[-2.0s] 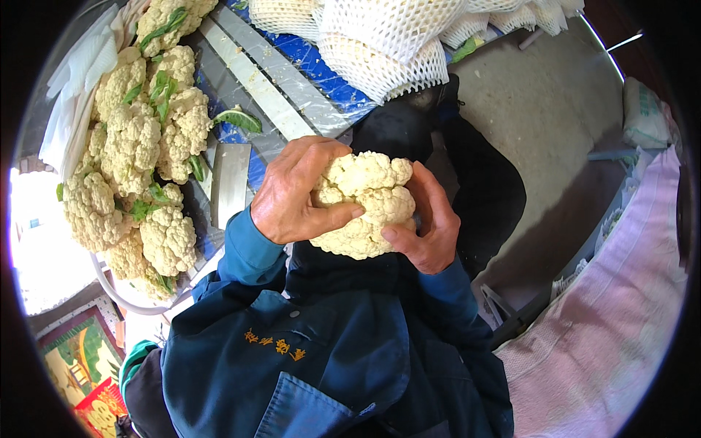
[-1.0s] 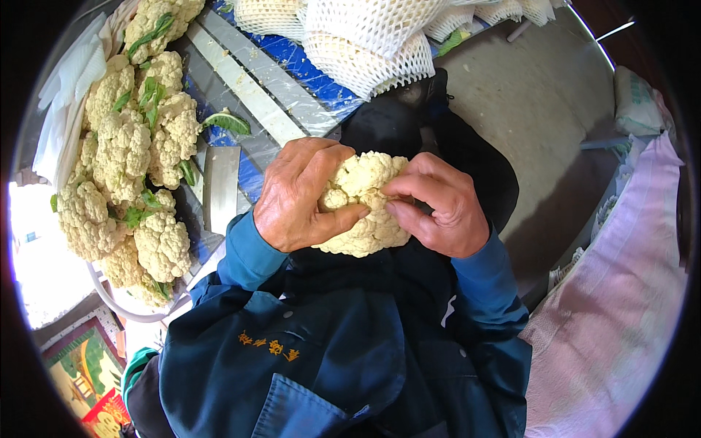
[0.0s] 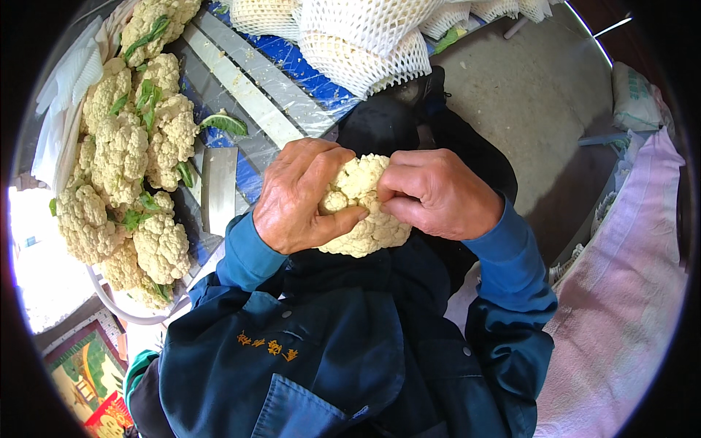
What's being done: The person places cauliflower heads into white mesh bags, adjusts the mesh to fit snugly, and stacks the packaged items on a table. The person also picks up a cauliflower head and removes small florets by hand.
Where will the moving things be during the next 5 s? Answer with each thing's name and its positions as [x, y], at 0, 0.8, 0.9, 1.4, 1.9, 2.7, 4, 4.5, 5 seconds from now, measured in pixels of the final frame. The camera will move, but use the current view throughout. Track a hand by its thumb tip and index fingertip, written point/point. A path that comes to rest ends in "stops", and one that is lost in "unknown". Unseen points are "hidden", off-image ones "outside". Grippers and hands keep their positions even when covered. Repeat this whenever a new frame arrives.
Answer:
right hand: [391, 202]/[392, 194] [411, 181]/[411, 169] [396, 197]/[397, 184] [382, 209]/[388, 198] [381, 207]/[391, 196] [385, 209]/[383, 197] [381, 205]/[384, 197] [409, 186]/[411, 180] [381, 207]/[384, 193]

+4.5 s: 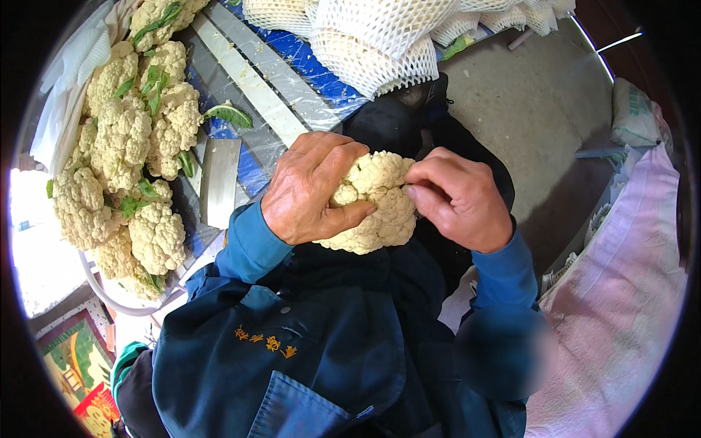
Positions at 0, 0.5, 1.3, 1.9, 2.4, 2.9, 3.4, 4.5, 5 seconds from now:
left hand: [364, 207]/[363, 147] [363, 205]/[363, 143] [361, 206]/[368, 130] [360, 208]/[376, 139] [365, 208]/[378, 142] [369, 205]/[382, 145] [362, 200]/[370, 138] [365, 201]/[376, 142] [358, 196]/[364, 136]
right hand: [415, 185]/[417, 180] [386, 205]/[390, 191] [395, 199]/[387, 184] [393, 195]/[393, 187] [397, 196]/[396, 189] [392, 197]/[400, 191] [412, 197]/[421, 193] [389, 203]/[393, 195] [439, 179]/[448, 175]

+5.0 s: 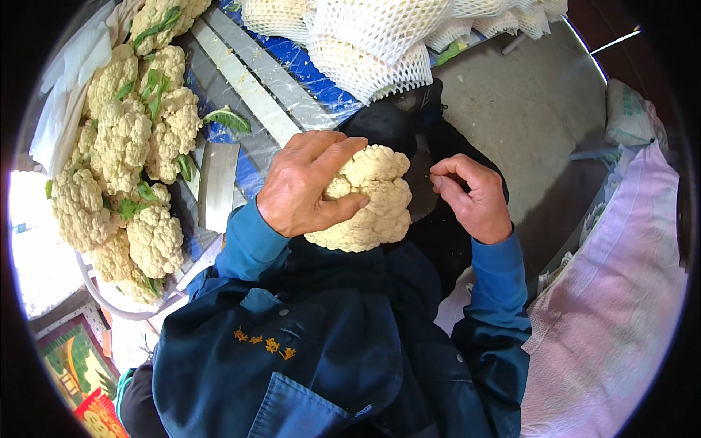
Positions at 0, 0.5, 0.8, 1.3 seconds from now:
cauliflower head: [360, 197] [347, 194] [343, 192] [343, 190]
left hand: [355, 199]/[360, 139] [330, 192]/[331, 138] [324, 190]/[324, 134] [324, 186]/[322, 133]
right hand: [434, 180]/[442, 176] [415, 170]/[417, 160] [401, 187]/[401, 178] [391, 191]/[391, 180]

